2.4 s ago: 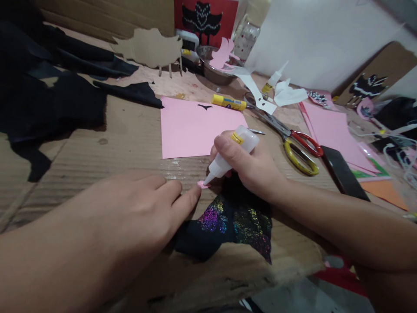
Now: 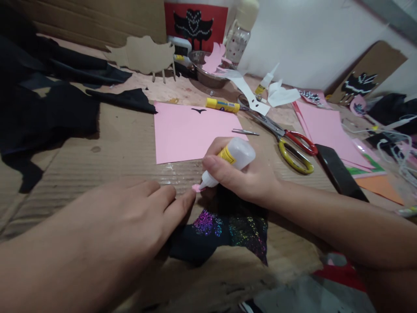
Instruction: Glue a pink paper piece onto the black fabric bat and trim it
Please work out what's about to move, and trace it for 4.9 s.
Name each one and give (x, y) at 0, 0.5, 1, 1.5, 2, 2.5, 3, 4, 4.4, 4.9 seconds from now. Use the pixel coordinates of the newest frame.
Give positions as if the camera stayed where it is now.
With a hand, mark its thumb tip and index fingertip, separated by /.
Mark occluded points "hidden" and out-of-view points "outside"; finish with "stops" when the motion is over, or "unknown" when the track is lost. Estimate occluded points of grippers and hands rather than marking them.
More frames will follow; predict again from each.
left hand: (155, 225)/(190, 202) (163, 235)/(185, 214) (164, 234)/(189, 214) (166, 226)/(186, 216) (164, 233)/(186, 215) (166, 228)/(187, 215) (164, 229)/(185, 214) (164, 230)/(188, 209) (163, 229)/(185, 214) (163, 229)/(185, 216)
right hand: (185, 163)/(218, 175) (180, 170)/(208, 176) (179, 163)/(209, 171) (183, 159)/(208, 170) (179, 165)/(208, 172) (180, 162)/(208, 171) (179, 170)/(207, 175) (182, 166)/(213, 175) (183, 170)/(209, 175) (180, 170)/(210, 174)

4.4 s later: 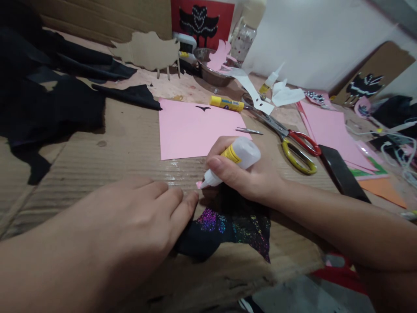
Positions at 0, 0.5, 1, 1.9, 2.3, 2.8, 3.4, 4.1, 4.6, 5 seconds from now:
white glue bottle with yellow label: (233, 159) (233, 158) (234, 160) (236, 160) (231, 162) (279, 127) (253, 52) (202, 71) stops
black glittery fabric piece: (229, 223) (229, 223) (229, 223) (229, 223) (229, 223) (229, 223) (229, 223) (229, 223) (242, 230) (229, 206)
left hand: (167, 224)/(188, 210) (167, 224)/(188, 212) (168, 220)/(190, 208) (167, 226)/(194, 207) (165, 227)/(188, 211) (178, 233)/(199, 206) (161, 213)/(198, 199) (150, 222)/(174, 220) (188, 225)/(181, 234) (192, 191)/(195, 194)
right hand: (193, 165)/(215, 172) (189, 165)/(215, 170) (188, 168)/(215, 173) (193, 168)/(219, 173) (183, 174)/(212, 173) (276, 112)/(230, 136) (242, 72)/(245, 52) (225, 72)/(231, 51) (230, 201)/(237, 201) (229, 190)/(222, 186)

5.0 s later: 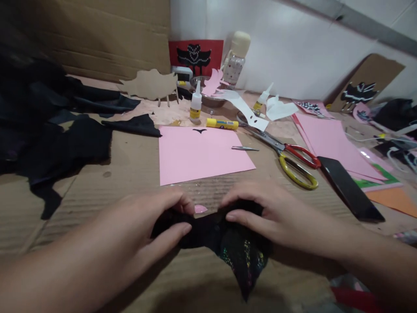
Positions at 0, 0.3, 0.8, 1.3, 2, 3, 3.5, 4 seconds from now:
black glittery fabric piece: (222, 237) (220, 232) (217, 224) (216, 220) (214, 226) (214, 224) (213, 225) (208, 217)
left hand: (188, 218)/(192, 220) (179, 212)/(187, 217) (172, 208)/(181, 214) (181, 204)/(185, 210) (163, 237)/(193, 215) (179, 232)/(189, 216) (174, 238)/(182, 232) (188, 214)/(185, 222)
right hand: (225, 214)/(218, 209) (220, 209)/(223, 213) (217, 203)/(222, 209) (218, 202)/(214, 197) (214, 237)/(197, 213) (213, 253)/(198, 208) (213, 250)/(199, 208) (217, 250)/(222, 234)

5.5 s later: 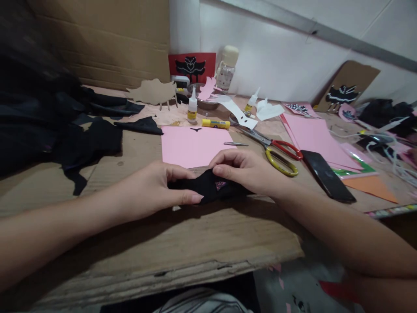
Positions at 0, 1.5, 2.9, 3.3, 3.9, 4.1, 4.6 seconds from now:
small pink paper piece: hidden (162, 112) (156, 101) (146, 84) (159, 108) (160, 110) (161, 111)
black glittery fabric piece: (210, 185) (162, 127) (148, 88) (125, 64) (131, 80) (133, 83) (136, 85)
scissors with red and yellow handles: (267, 143) hidden (243, 98) (214, 141) (208, 154) stops
left hand: (206, 199)/(203, 198) (172, 111)/(168, 115) (155, 102)/(159, 97) (148, 85)/(156, 77) (162, 109)/(168, 113) (162, 110)/(168, 112) (161, 113)/(168, 116)

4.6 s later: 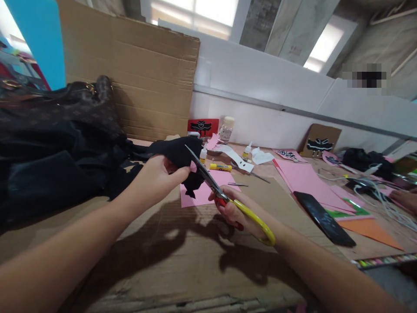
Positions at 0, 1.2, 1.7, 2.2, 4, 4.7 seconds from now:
small pink paper piece: (193, 166) (191, 166) (189, 167) (188, 167) (191, 199) (189, 180)
black glittery fabric piece: (182, 153) (180, 152) (178, 152) (177, 152) (188, 213) (207, 209)
scissors with red and yellow handles: (218, 192) (219, 193) (219, 193) (219, 193) (237, 166) (236, 172)
left hand: (194, 168)/(195, 168) (192, 169)/(193, 169) (192, 169)/(190, 166) (190, 169)/(190, 164) (198, 200)/(198, 185) (203, 175)/(191, 187)
right hand: (221, 206)/(210, 201) (217, 204)/(213, 204) (216, 206)/(213, 205) (216, 207)/(214, 207) (221, 184)/(217, 174) (214, 191)/(215, 177)

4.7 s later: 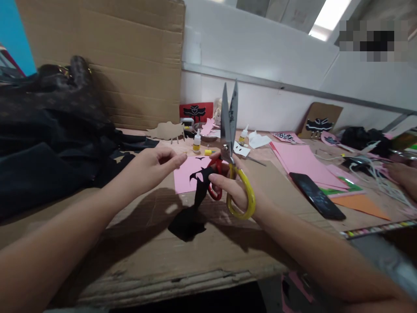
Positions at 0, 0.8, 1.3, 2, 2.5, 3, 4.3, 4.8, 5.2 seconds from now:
small pink paper piece: (176, 165) (173, 146) (159, 131) (160, 129) (162, 131) (162, 131) (163, 131) (169, 133) (172, 136)
black glittery fabric piece: (199, 193) (184, 164) (157, 157) (176, 161) (165, 159) (169, 166) (171, 160) (173, 164) (177, 165)
scissors with red and yellow handles: (227, 155) (237, 164) (210, 185) (208, 180) (209, 182) (210, 184) (209, 180) (205, 180) (206, 180)
left hand: (192, 160)/(182, 172) (181, 141)/(174, 147) (164, 123)/(159, 130) (164, 122)/(162, 130) (164, 124)/(162, 129) (165, 124)/(163, 129) (169, 125)/(165, 131) (169, 126)/(168, 134) (172, 130)/(170, 131)
right hand: (205, 176)/(207, 161) (227, 179)/(215, 168) (215, 196)/(199, 198) (204, 191)/(198, 191) unknown

